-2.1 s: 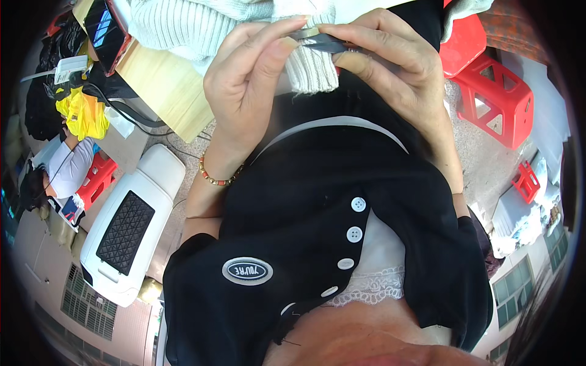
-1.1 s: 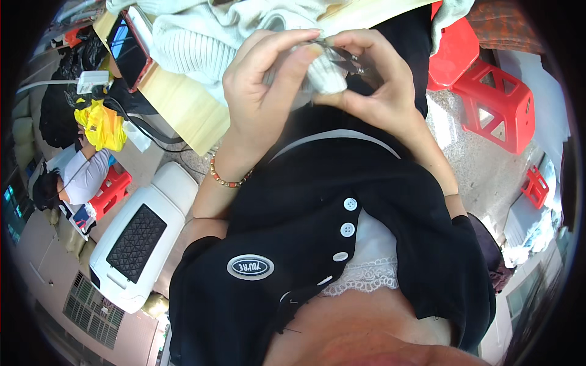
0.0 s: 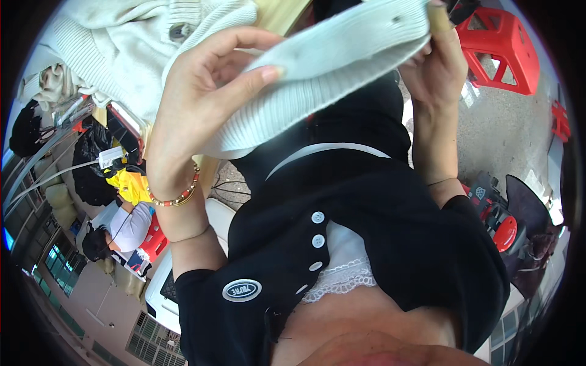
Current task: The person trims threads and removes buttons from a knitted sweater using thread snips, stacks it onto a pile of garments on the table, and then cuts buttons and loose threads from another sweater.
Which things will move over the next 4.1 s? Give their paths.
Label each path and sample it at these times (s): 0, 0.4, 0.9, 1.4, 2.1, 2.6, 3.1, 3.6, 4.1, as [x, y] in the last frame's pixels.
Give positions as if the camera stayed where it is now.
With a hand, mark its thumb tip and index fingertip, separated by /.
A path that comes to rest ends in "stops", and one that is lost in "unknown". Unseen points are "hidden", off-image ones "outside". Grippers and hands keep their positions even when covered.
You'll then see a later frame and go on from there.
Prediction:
dark metal thread snips: [455, 9] [473, 11] [426, 0] [282, 59] [390, 16] [412, 17] [332, 82] [337, 82] [339, 79]
cream knitted button-up sweater: [247, 78] [253, 69] [228, 91] [221, 104] [261, 80] [244, 85] [221, 104] [238, 100] [222, 99]
left hand: [276, 69]/[279, 36] [248, 67]/[250, 59] [170, 81]/[190, 51] [218, 62]/[230, 32] [244, 76]/[243, 36] [189, 80]/[195, 58] [183, 120]/[184, 102] [231, 125]/[228, 117] [138, 139]/[140, 134]
right hand: [437, 9]/[426, 32] [460, 15]/[447, 18] [408, 2]/[401, 10] [286, 76]/[263, 47] [360, 30]/[355, 22] [369, 32]/[374, 22] [320, 86]/[301, 69] [319, 87]/[305, 70] [321, 83]/[309, 67]

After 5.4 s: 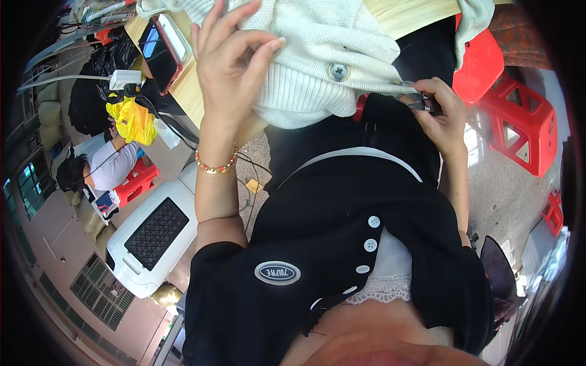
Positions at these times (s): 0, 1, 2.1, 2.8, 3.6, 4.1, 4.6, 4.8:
dark metal thread snips: [420, 102] [428, 100] [422, 100] [423, 99] [426, 94] [505, 96] [516, 87] [510, 75]
cream knitted button-up sweater: [302, 55] [312, 45] [301, 40] [300, 40] [301, 44] [336, 58] [354, 54] [336, 52]
left hand: [278, 43]/[275, 39] [274, 25]/[276, 20] [241, 5]/[234, 1] [259, 6]/outside [227, 7]/[221, 4] [277, 20]/outside outside outside
right hand: [417, 104]/[414, 86] [419, 100]/[421, 85] [416, 101]/[419, 87] [416, 99]/[419, 86] [414, 92]/[421, 83] [481, 83]/[480, 72] [502, 81]/[494, 71] [496, 69]/[488, 62]

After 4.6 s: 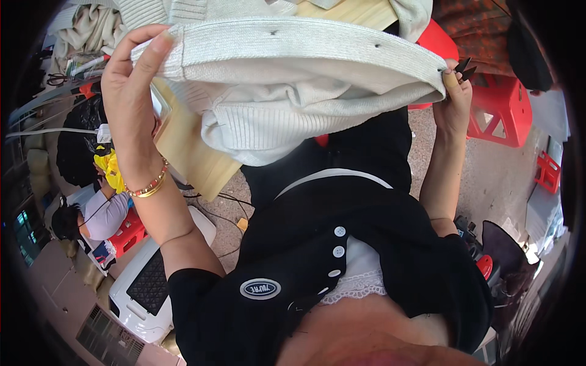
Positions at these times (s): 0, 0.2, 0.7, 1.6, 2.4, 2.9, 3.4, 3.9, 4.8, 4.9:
dark metal thread snips: [463, 71] [457, 62] [436, 54] [422, 31] hidden hidden hidden hidden [461, 108] [452, 103]
cream knitted button-up sweater: [298, 91] [289, 92] [283, 89] [302, 82] [442, 22] [458, 51] [472, 62] [438, 44] hidden hidden
left hand: [164, 39]/[167, 28] [139, 48]/[163, 36] [167, 39]/[198, 29] [277, 40]/[294, 34] [298, 37]/outside unknown
right hand: [448, 72]/[439, 65] [442, 62]/[433, 57] [420, 56]/[417, 52] [404, 33]/[386, 19] unknown

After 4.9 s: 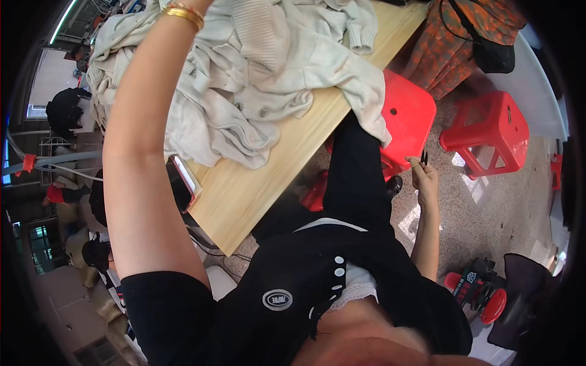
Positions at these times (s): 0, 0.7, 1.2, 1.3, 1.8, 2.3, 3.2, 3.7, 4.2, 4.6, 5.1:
dark metal thread snips: [424, 161] [387, 143] [383, 147] [388, 149] [395, 149] [355, 127] [330, 103] [477, 222] [347, 193] [244, 171] [265, 215]
cream knitted button-up sweater: hidden hidden [107, 51] [107, 51] [99, 58] [75, 112] [246, 114] [269, 145] [211, 173] [203, 173] [245, 174]
left hand: outside [247, 104]/[235, 91] [131, 47]/[111, 36] [119, 45]/[111, 26] [150, 37]/[146, 38] [170, 80]/[187, 83] [339, 231]/[336, 223] [193, 63]/[202, 43] [162, 230]/[142, 240] [205, 189]/[218, 172] [225, 194]/[226, 169]
right hand: [413, 159]/[408, 158] [375, 149]/[370, 148] [371, 150]/[368, 152] [375, 151]/[372, 154] [383, 151]/[379, 152] [339, 134]/[333, 136] [299, 124]/[292, 98] [438, 223]/[435, 196] [393, 63]/[380, 34] [237, 178]/[223, 161] [270, 211]/[241, 209]

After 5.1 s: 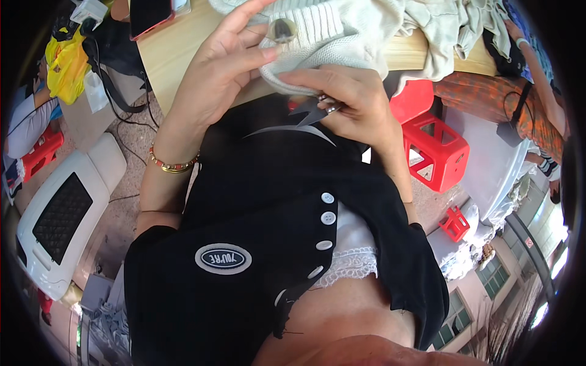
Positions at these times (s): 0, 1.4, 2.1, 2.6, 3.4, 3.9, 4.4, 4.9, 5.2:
dark metal thread snips: [316, 109] [302, 33] [309, 25] [309, 12] [335, 13] [354, 15] [326, 42] [325, 41] [321, 39]
cream knitted button-up sweater: [325, 38] [288, 42] [295, 42] [296, 34] [320, 55] [317, 47] [307, 52] [308, 57] [308, 57]
left hand: [278, 43]/[291, 9] [266, 20]/[288, 23] [267, 14]/[290, 9] [266, 15]/[271, 12] [290, 65]/[289, 41] [271, 25]/[290, 17] [282, 24]/[296, 21] [287, 29]/[302, 25] [291, 30]/[304, 27]
right hand: [315, 104]/[287, 80] [310, 48]/[309, 22] [316, 37]/[316, 17] [314, 23]/[315, 7] outside [358, 29]/[361, 9] [332, 61]/[328, 28] [330, 60]/[328, 27] [324, 57]/[325, 28]

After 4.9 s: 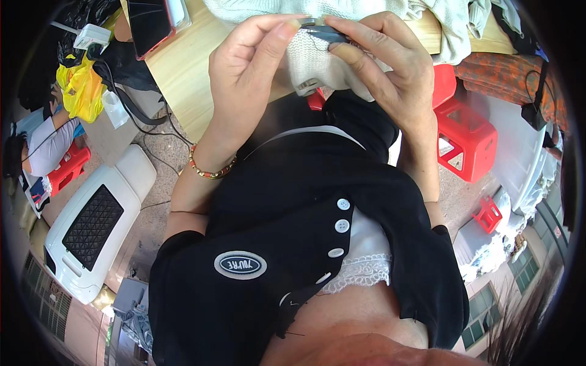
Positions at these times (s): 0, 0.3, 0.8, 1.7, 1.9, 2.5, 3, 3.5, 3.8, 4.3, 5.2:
dark metal thread snips: [328, 35] [324, 33] hidden hidden hidden [358, 34] [355, 34] [358, 35] [352, 22] [362, 36] [378, 62]
cream knitted button-up sweater: [313, 53] [314, 53] [327, 57] [346, 43] [337, 42] [329, 48] [330, 50] [331, 52] [331, 52] [333, 56] [350, 38]
left hand: [286, 28]/[302, 21] [290, 29]/[305, 22] [292, 51]/[294, 15] [309, 41]/[317, 10] [302, 25]/[311, 8] [304, 22]/[318, 12] [313, 24]/[324, 16] [318, 25]/[326, 17] [297, 15]/[316, 2] [279, 36]/[300, 19] [342, 48]/[346, 11]
right hand: [338, 54]/[328, 20] [331, 51]/[326, 21] [325, 4]/outside outside [353, 6]/outside [362, 53]/[359, 16] [360, 53]/[358, 18] [360, 52]/[357, 19] [355, 37]/[357, 13] [338, 4]/outside [374, 77]/[390, 49]

